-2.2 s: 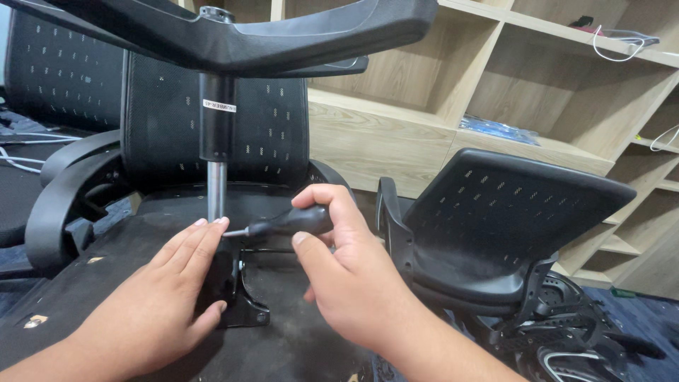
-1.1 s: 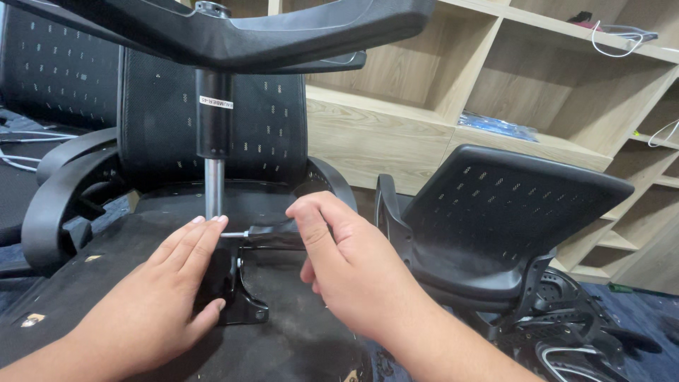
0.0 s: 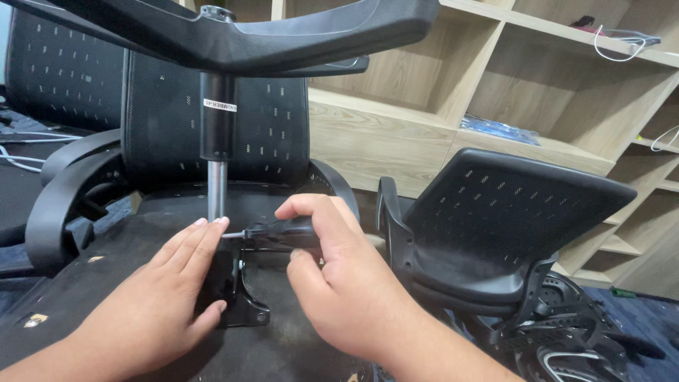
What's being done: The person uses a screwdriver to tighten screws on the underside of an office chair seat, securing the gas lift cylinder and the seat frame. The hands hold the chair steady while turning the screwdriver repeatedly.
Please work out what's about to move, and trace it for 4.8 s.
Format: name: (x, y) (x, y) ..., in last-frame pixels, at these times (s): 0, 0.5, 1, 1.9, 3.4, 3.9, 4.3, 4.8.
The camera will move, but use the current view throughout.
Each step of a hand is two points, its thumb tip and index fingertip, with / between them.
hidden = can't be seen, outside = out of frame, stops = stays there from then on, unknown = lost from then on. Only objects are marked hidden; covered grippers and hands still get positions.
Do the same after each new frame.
right hand: (288, 246)/(280, 207) (294, 255)/(294, 210) (300, 238)/(297, 235) (290, 226)/(287, 222) (305, 233)/(305, 212) (300, 234)/(301, 207) (305, 226)/(308, 200) (300, 240)/(297, 201)

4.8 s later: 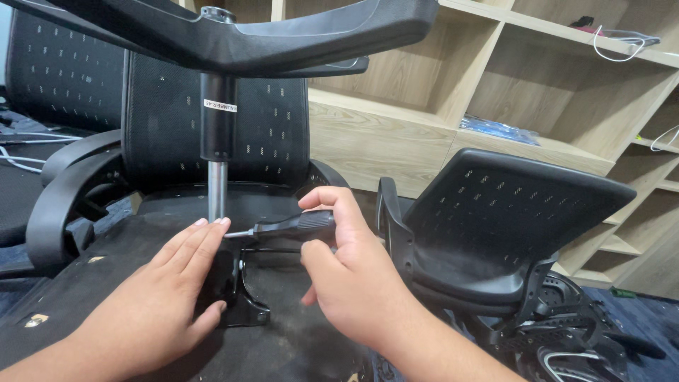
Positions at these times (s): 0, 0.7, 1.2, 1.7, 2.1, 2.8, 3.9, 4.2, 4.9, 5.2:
right hand: (301, 240)/(297, 201) (302, 223)/(295, 223) (308, 227)/(292, 228) (303, 227)/(296, 217) (309, 224)/(301, 222) (295, 251)/(289, 216) (301, 214)/(293, 215) (293, 238)/(301, 212) (311, 220)/(305, 218) (307, 234)/(309, 202)

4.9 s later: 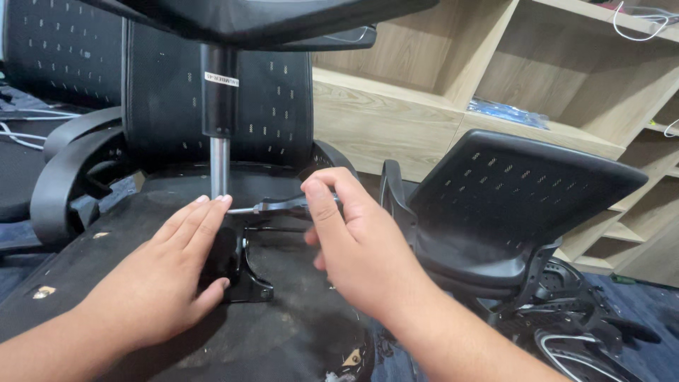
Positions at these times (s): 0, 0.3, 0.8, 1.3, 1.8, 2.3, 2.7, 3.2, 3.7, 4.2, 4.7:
right hand: (312, 199)/(306, 197) (308, 213)/(309, 180) (306, 211)/(308, 189) (296, 219)/(299, 194) (308, 207)/(314, 192) (306, 203)/(302, 204) (298, 226)/(300, 193) (293, 213)/(303, 190) (307, 205)/(307, 194) (315, 191)/(302, 194) (308, 197)/(296, 192)

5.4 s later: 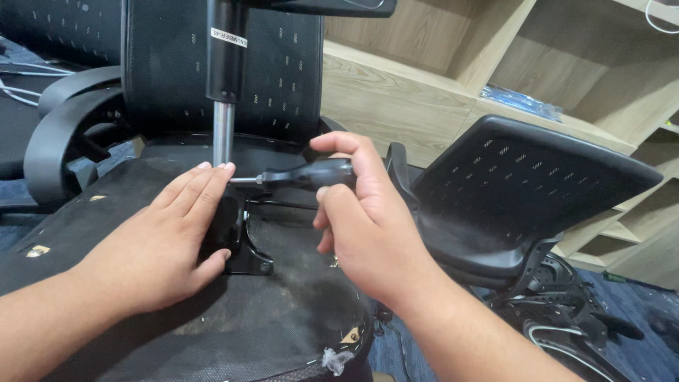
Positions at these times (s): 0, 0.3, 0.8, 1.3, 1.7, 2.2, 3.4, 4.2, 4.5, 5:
right hand: (325, 189)/(313, 147) (320, 167)/(313, 154) (320, 183)/(314, 162) (322, 189)/(321, 154) (323, 175)/(320, 157) (326, 183)/(319, 152) (322, 181)/(320, 163) (336, 165)/(317, 168) (316, 188)/(317, 156) (326, 172)/(316, 164)

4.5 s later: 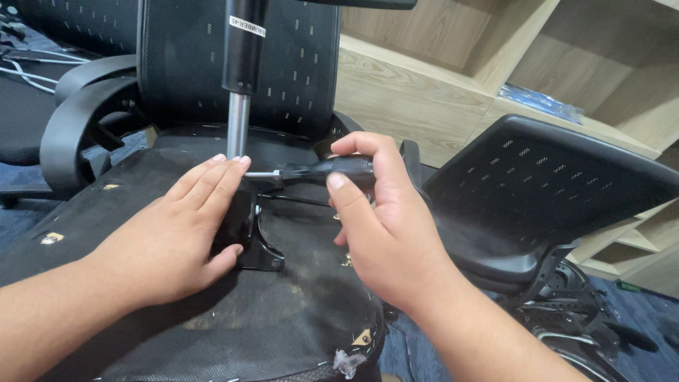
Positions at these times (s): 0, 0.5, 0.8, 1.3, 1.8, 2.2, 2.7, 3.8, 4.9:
right hand: (333, 184)/(334, 151) (344, 167)/(332, 159) (341, 178)/(345, 141) (329, 178)/(332, 155) (344, 173)/(330, 164) (343, 162)/(333, 157) (342, 156)/(326, 159) (341, 171)/(337, 152) (346, 167)/(340, 151)

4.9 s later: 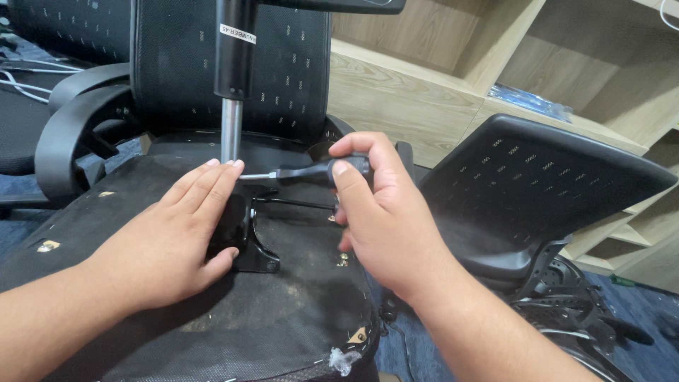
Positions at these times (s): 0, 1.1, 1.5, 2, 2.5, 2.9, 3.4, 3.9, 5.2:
right hand: (336, 169)/(331, 153) (332, 176)/(332, 163) (334, 182)/(330, 161) (328, 169)/(328, 164) (333, 167)/(318, 164) stops

